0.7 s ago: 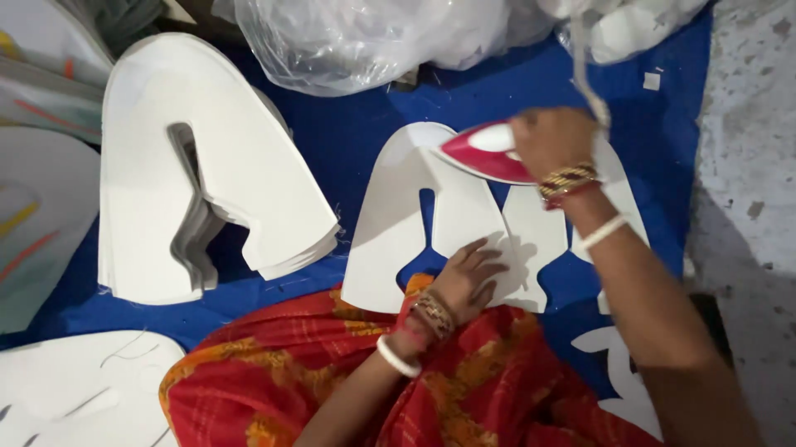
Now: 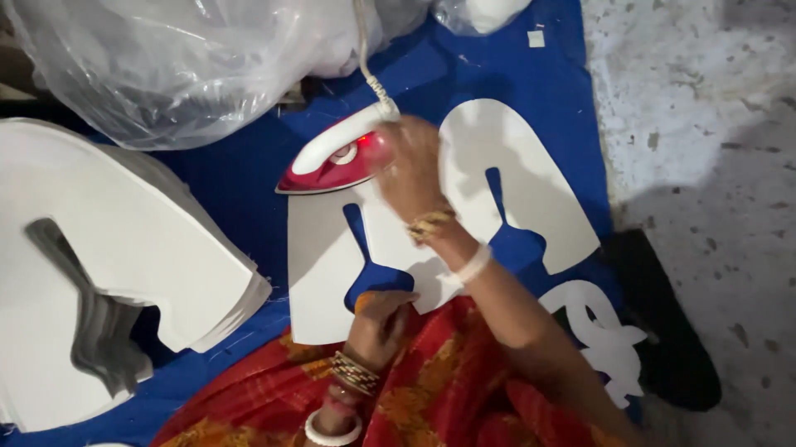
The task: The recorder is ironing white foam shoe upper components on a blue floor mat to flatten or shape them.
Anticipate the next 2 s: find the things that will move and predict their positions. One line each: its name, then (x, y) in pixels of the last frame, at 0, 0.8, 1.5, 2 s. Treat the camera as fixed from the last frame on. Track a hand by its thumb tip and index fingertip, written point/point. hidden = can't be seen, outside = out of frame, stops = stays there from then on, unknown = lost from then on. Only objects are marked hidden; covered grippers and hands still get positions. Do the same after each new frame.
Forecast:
white U-shaped foam shoe upper: (520, 176) (452, 129) (99, 244) (103, 257)
left hand: (399, 312)/(413, 295) (325, 357)/(328, 340) outside outside
right hand: (376, 157)/(378, 127) (475, 184)/(468, 158) (173, 241)/(186, 217) (184, 299)/(198, 229)

